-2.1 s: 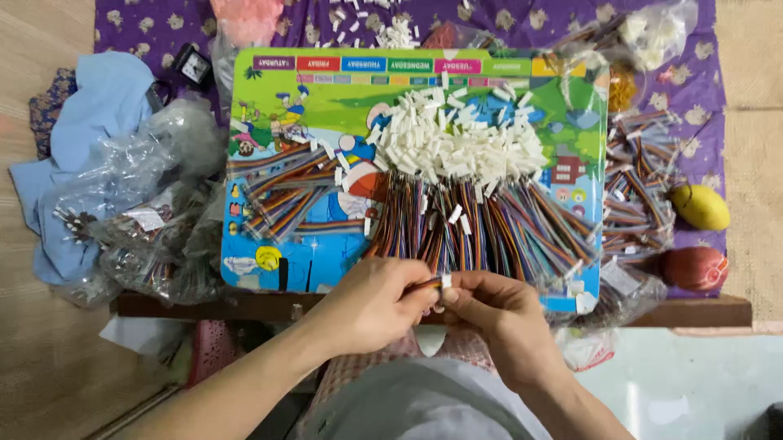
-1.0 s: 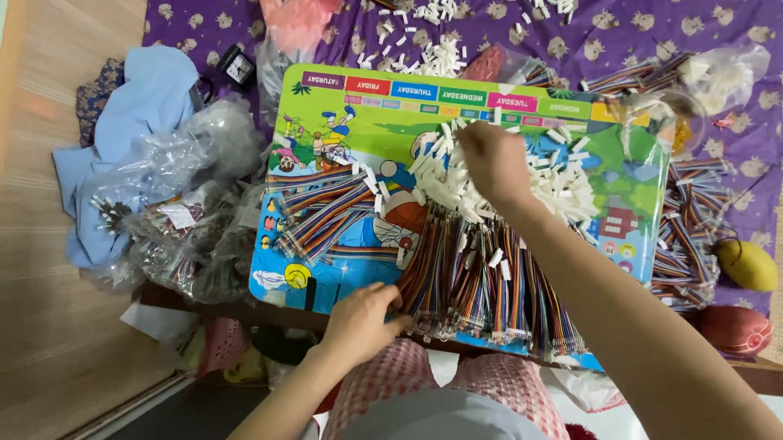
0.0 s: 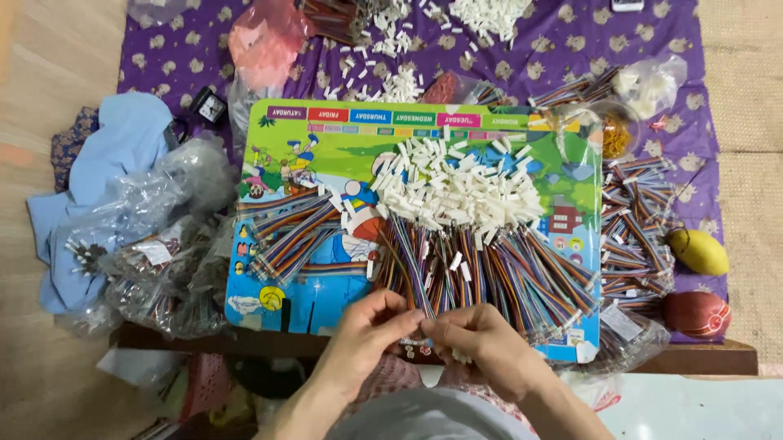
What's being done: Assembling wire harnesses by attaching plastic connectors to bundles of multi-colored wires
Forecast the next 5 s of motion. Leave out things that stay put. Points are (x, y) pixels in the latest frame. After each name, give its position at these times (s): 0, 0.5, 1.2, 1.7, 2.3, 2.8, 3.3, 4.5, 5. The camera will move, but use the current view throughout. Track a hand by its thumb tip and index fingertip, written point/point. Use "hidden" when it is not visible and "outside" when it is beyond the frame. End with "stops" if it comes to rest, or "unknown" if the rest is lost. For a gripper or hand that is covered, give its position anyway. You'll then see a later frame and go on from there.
multi-colored wire bundle: (411, 275) (405, 284) (429, 375) (412, 366) (383, 374) (386, 367) (385, 367) (364, 352) (363, 354)
handful of white plastic connectors: (462, 354) (475, 348) (494, 337) (494, 336) (483, 335) (483, 354) (479, 361) (497, 356) (496, 358)
left hand: (422, 315)/(412, 323) (433, 309)/(444, 307) (470, 321)/(467, 334) (462, 314)/(467, 323) (440, 349)/(441, 361) (441, 342)/(444, 354) (449, 353)/(443, 369) (429, 353)/(422, 363) (428, 356)/(419, 367)
right hand: (423, 323)/(451, 358) (425, 351)/(449, 375) (458, 292)/(459, 338) (465, 291)/(461, 315) (460, 310)/(445, 296) (451, 305)/(425, 309) (443, 316)/(435, 310) (454, 340)/(444, 327) (454, 345)/(443, 331)

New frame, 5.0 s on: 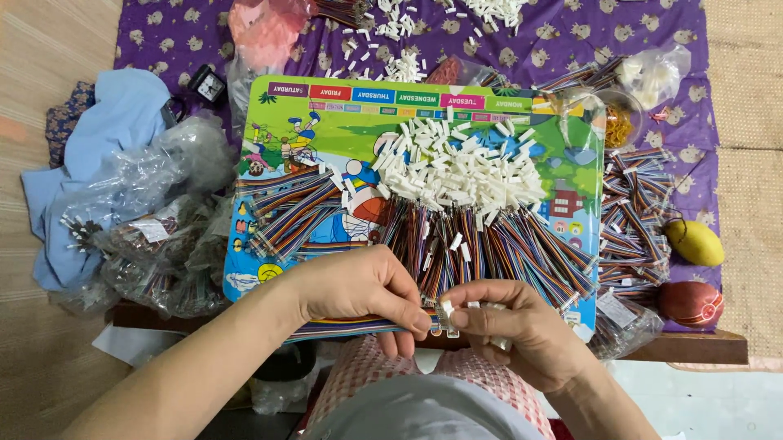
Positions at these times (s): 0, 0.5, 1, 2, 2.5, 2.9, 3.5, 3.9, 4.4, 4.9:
multi-colored wire bundle: (365, 326) (364, 325) (369, 328) (418, 308) (423, 314) (430, 310) (401, 323) (424, 315) (413, 306) (412, 315)
left hand: (430, 328)/(420, 340) (430, 326)/(414, 334) (434, 325)/(417, 333) (429, 282)/(397, 304) (429, 294)/(425, 311) (434, 291)/(424, 312) (432, 295)/(425, 309) (434, 289)/(419, 306) (439, 278)/(421, 307) (437, 285)/(424, 304)
right hand: (455, 321)/(444, 308) (451, 318)/(446, 305) (438, 315)/(438, 314) (457, 300)/(453, 292) (452, 308)/(445, 303) (458, 303)/(452, 293) stops

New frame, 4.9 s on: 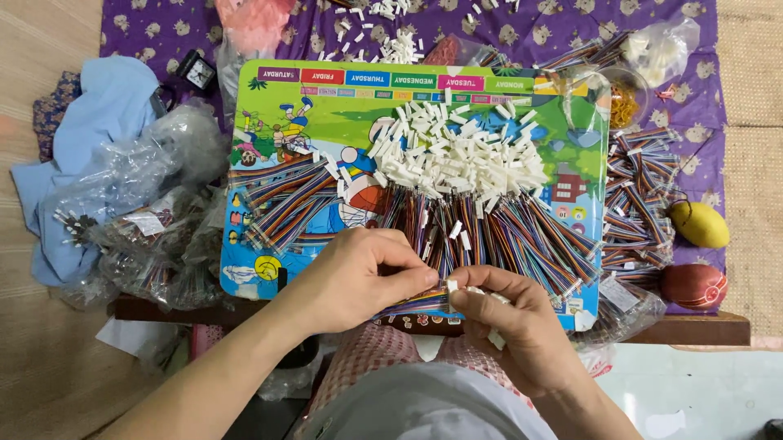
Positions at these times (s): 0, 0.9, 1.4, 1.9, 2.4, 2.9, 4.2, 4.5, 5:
multi-colored wire bundle: (410, 306) (413, 315) (412, 320) (421, 318) (427, 310) (421, 316) (425, 317) (429, 307) (421, 305)
handful of white plastic connectors: (494, 325) (498, 333) (498, 339) (498, 343) (507, 337) (500, 336) (497, 335) (492, 323) (497, 316)
left hand: (435, 275)/(422, 294) (442, 289)/(405, 308) (441, 295)/(405, 316) (432, 305)/(421, 324) (441, 298)/(406, 324) (440, 303)/(434, 318) (446, 301)/(435, 312) (438, 309)/(422, 333) (435, 294)/(427, 306)
right hand: (454, 298)/(450, 288) (457, 306)/(453, 297) (457, 316)/(454, 303) (454, 320)/(450, 308) (462, 309)/(461, 303) (454, 315)/(452, 306) (453, 314)/(447, 308) (447, 312)/(447, 307) (447, 299)/(447, 299)

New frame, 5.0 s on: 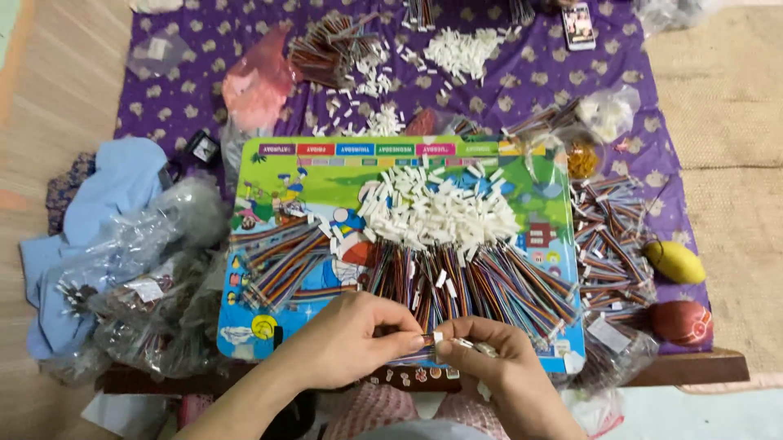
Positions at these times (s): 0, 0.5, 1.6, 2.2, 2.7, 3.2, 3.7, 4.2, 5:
multi-colored wire bundle: (412, 354) (403, 351) (396, 336) (388, 331) (364, 331) (305, 260) hidden hidden hidden
multi-colored wire bundle: hidden hidden hidden hidden hidden hidden (390, 307) (379, 319) (387, 397)
handful of white plastic connectors: (483, 361) (484, 366) (472, 357) (475, 361) (473, 363) (540, 324) (440, 392) (457, 388) (489, 380)
left hand: (421, 340)/(416, 353) (420, 327)/(415, 342) (411, 347)/(401, 359) (408, 347)/(404, 318) (412, 330)/(406, 333) (378, 283)/(373, 284) (391, 345)/(374, 359) (383, 301)/(398, 308) (437, 345)/(431, 364)
right hand: (435, 346)/(435, 346) (437, 341)/(436, 348) (427, 339)/(433, 344) (437, 323)/(435, 329) (434, 318)/(432, 327) (528, 280)/(509, 284) (399, 362)/(405, 374) (397, 394)/(438, 414) (451, 320)/(422, 325)

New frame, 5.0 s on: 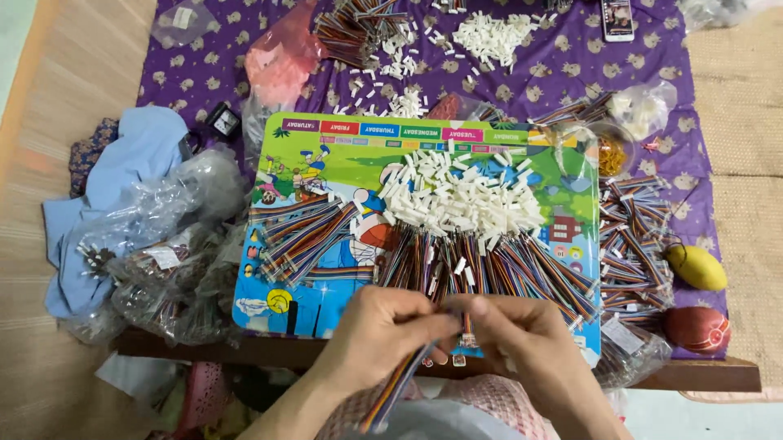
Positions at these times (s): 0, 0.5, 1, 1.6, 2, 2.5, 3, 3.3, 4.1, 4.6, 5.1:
multi-colored wire bundle: (404, 373) (408, 373) (401, 366) (423, 344) (413, 352) (378, 357) (375, 353) (374, 354) (416, 335) (418, 322) (352, 276)
handful of white plastic connectors: (508, 363) (489, 362) (481, 341) (483, 359) (492, 344) (502, 352) (500, 348) (496, 349) (470, 344) (471, 335) (463, 316)
left hand: (459, 325)/(450, 343) (454, 329)/(455, 346) (443, 344)/(447, 356) (445, 343)/(445, 359) (448, 356)/(445, 369) (430, 354)/(428, 367) (428, 352)/(422, 365) (424, 356)/(414, 367) (425, 352)/(423, 366) (430, 334)/(417, 358) (375, 290)/(385, 292)
right hand: (472, 302)/(440, 305) (446, 305)/(457, 345) (462, 319)/(456, 312) (449, 335)/(438, 318) (450, 345)/(437, 335) (454, 348)/(444, 336) (451, 343)/(444, 333) (447, 346)/(440, 337) (435, 349)/(434, 344) (440, 335)/(440, 330) (444, 323)/(441, 317)

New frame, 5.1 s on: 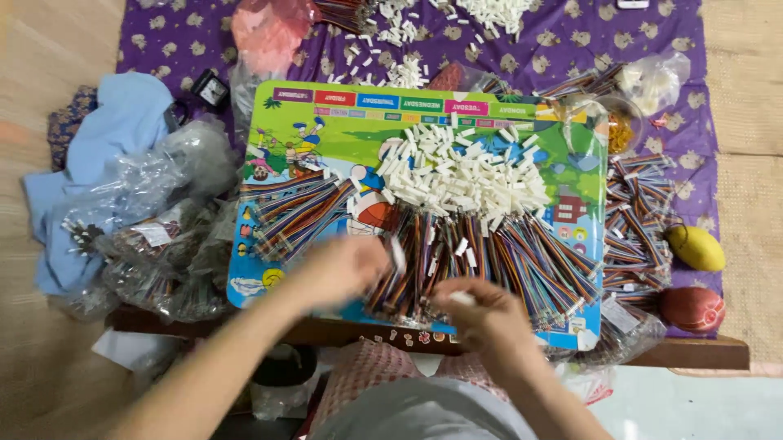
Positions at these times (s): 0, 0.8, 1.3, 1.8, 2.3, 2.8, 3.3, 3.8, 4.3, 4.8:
multi-colored wire bundle: (349, 263) (296, 170) stops
multi-colored wire bundle: hidden (411, 262) (415, 277) (420, 350) (417, 358) (417, 357) (414, 358) (411, 361) (414, 361) (410, 367)
handful of white plastic connectors: (462, 299) (436, 354) hidden hidden hidden (504, 322) (500, 327) (495, 335) (497, 333) (493, 339)
left hand: (372, 272)/(382, 274) (405, 299)/(402, 297) (427, 274)/(438, 286) (467, 315)/(462, 332) (463, 321)/(455, 337) (460, 319)/(456, 339) (458, 324)/(454, 341) (456, 328)/(458, 336) (456, 326)/(455, 341) (458, 331)/(455, 345)
right hand: (443, 306)/(440, 301) (398, 316)/(409, 349) (409, 350)/(458, 365) (473, 271)/(502, 324) (463, 268)/(500, 314) (472, 275)/(496, 307) (467, 278)/(498, 317) (459, 274)/(459, 327) (469, 278)/(480, 314) (455, 285)/(488, 340)

